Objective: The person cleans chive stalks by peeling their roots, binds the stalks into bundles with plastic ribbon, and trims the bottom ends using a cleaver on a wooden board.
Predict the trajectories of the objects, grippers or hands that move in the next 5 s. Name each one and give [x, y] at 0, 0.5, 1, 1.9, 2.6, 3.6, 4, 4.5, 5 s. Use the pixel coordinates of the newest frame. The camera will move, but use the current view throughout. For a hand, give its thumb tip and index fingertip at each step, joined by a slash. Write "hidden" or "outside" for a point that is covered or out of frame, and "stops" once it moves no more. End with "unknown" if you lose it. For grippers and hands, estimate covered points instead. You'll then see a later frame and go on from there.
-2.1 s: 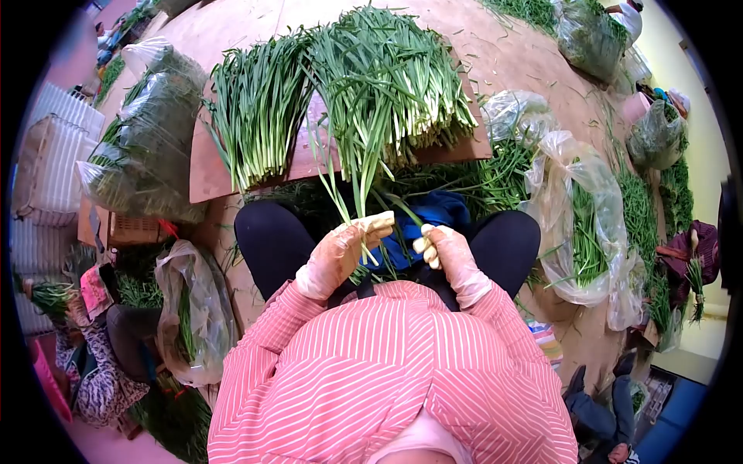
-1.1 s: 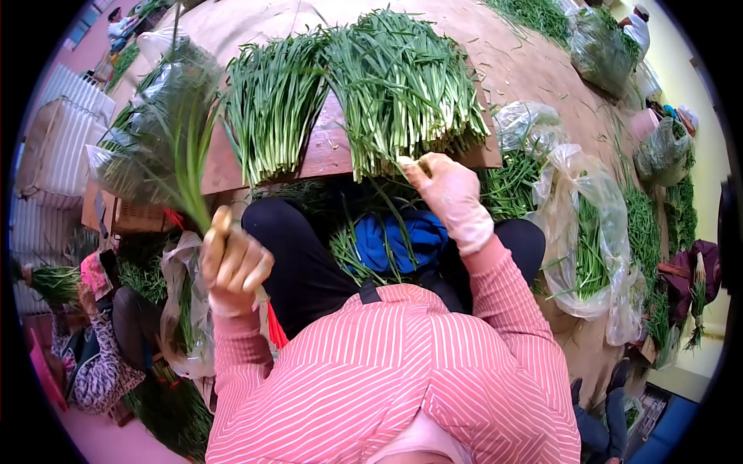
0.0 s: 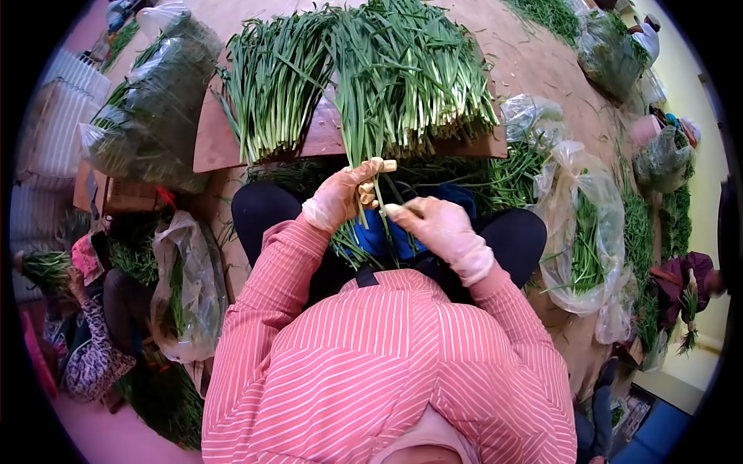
small bunch of chives: [360, 133] [323, 145] [290, 151] [355, 153] [361, 169] [449, 131] [451, 142] [426, 131] [422, 119]
left hand: [373, 159]/[393, 167] [313, 181]/[347, 179] [315, 164]/[339, 153] [374, 174]/[395, 177] [379, 202]/[398, 196] [451, 169]/[463, 168] [459, 184]/[469, 183] [446, 163]/[456, 158] [440, 156]/[456, 153]
right hand: [394, 215]/[408, 225] [409, 191]/[416, 187] [393, 152]/[408, 159] [392, 217]/[388, 232] [383, 249]/[384, 264] [474, 216]/[460, 227] [446, 212]/[443, 221] [455, 203]/[449, 210] [436, 190]/[428, 213]

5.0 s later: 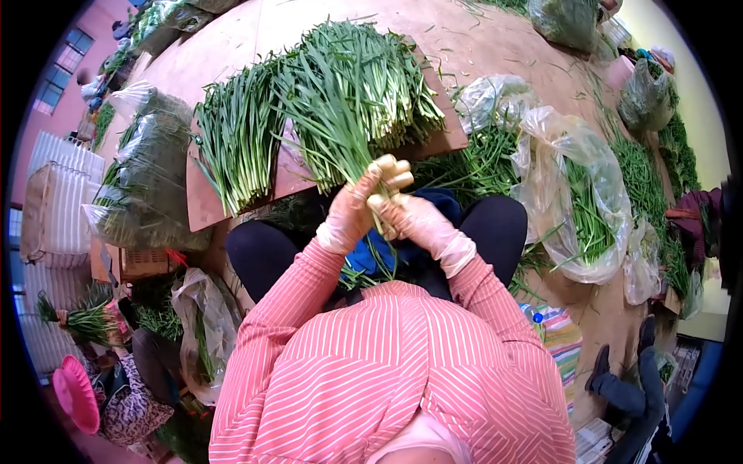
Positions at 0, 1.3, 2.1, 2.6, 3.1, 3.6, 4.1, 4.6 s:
small bunch of chives: [348, 139] [220, 134] [172, 147] [207, 134] hidden hidden hidden hidden
small bunch of chives: hidden hidden hidden hidden [301, 161] [295, 173] [241, 202] [204, 193]
left hand: [371, 168]/[393, 159] [251, 141]/[270, 131] [193, 158]/[190, 153] [227, 135]/[199, 147] [258, 173]/[274, 174] [297, 208]/[320, 202] [233, 225]/[256, 225] [222, 196]/[236, 186]
right hand: [381, 199]/[386, 223] [305, 194]/[312, 171] [300, 230]/[303, 216] [322, 205]/[330, 202] [312, 201]/[317, 214] [319, 249]/[317, 259] [359, 247]/[368, 253] [306, 193]/[310, 178]

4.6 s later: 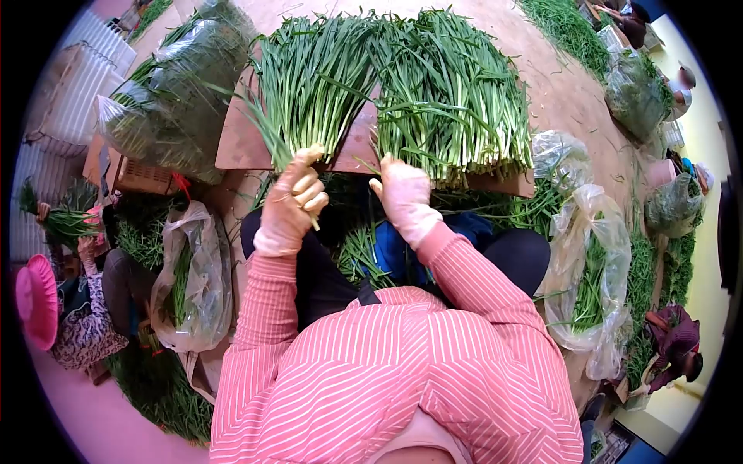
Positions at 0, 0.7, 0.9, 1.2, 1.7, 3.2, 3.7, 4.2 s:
small bunch of chives: [275, 142] [350, 151] [358, 138] [339, 139] [295, 149] [326, 160] [372, 174] [307, 181]
left hand: [298, 155]/[319, 150] [372, 173]/[386, 182] [372, 164]/[387, 172] [348, 159]/[365, 159] [319, 165]/[340, 157] [352, 185]/[373, 180] [387, 207]/[403, 212] [310, 217]/[331, 218]
right hand: [376, 181]/[388, 168] [383, 212]/[376, 201] [375, 247]/[369, 240] [396, 248]/[398, 242] [384, 184]/[400, 189] [415, 189]/[418, 199] [397, 235]/[393, 247] [408, 185]/[421, 189]

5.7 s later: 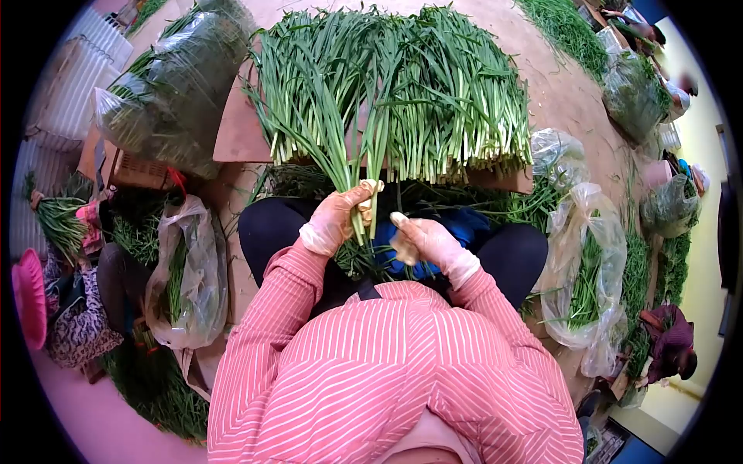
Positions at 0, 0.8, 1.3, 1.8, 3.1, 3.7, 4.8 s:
small bunch of chives: [346, 157] [336, 110] [253, 57] [326, 50] [350, 109] [321, 67] hidden
left hand: [365, 184]/[381, 188] [353, 171]/[380, 137] [283, 63]/[300, 54] [360, 80]/[363, 78] [370, 155]/[379, 158] [328, 140]/[323, 137] [313, 86]/[257, 84]
right hand: [396, 220]/[402, 245] [346, 247]/[353, 252] [366, 162]/[365, 157] [366, 152]/[370, 121] [360, 141]/[379, 128] [306, 74]/[307, 79] [352, 74]/[371, 81]

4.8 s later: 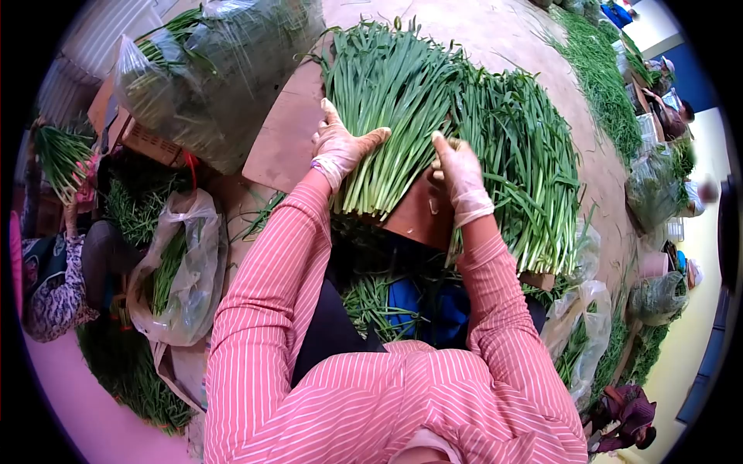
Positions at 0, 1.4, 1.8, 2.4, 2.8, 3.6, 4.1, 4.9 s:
large bundle of cleaned chives: [389, 122] [396, 214] [403, 213] [400, 190] [397, 91] [411, 80] [413, 103] [412, 121]
left hand: [388, 134]/[319, 102] [385, 242]/[403, 251] [393, 244]/[409, 253] [418, 251]/[420, 232] [393, 165]/[393, 117] [400, 165]/[406, 132] [410, 118]/[396, 112] [414, 117]/[377, 92]
right hand: [432, 131]/[443, 141] [415, 273]/[434, 229] [414, 273]/[431, 228] [398, 275]/[441, 196] [389, 181]/[397, 125] [397, 169]/[405, 126] [408, 134]/[426, 127] [414, 134]/[448, 127]

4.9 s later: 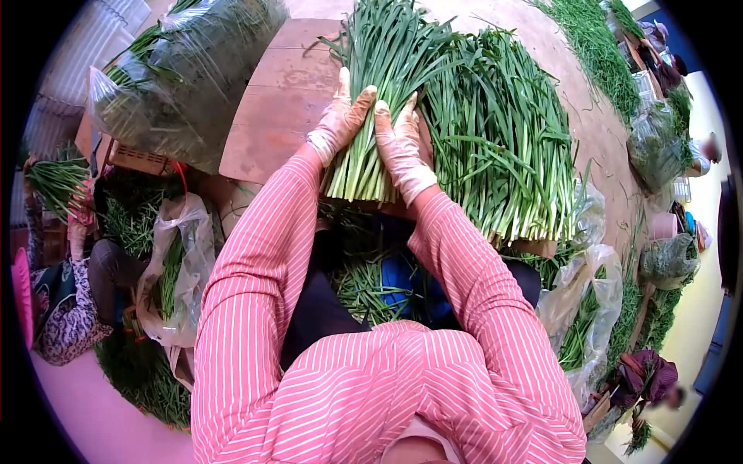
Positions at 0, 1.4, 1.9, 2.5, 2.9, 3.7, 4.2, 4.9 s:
large bundle of cleaned chives: [381, 93] [380, 98] [375, 96] [372, 99] [365, 89] stops
bunch of red plastic ribbons: hidden hidden hidden hidden [239, 294] [278, 283] [239, 301] [257, 299]
left hand: [375, 89]/[338, 69] [388, 124]/[334, 74] [372, 118]/[324, 70] [339, 90]/[314, 76] [215, 204]/[221, 186] [271, 297]/[268, 296] [244, 312]/[249, 299] [264, 324]/[248, 303]
right hand: [377, 105]/[418, 93] [424, 160]/[426, 133] [409, 136]/[417, 139] [410, 178]/[400, 155] [410, 229]/[399, 209] [412, 286]/[404, 273] [415, 266]/[405, 248] [264, 296]/[232, 266]

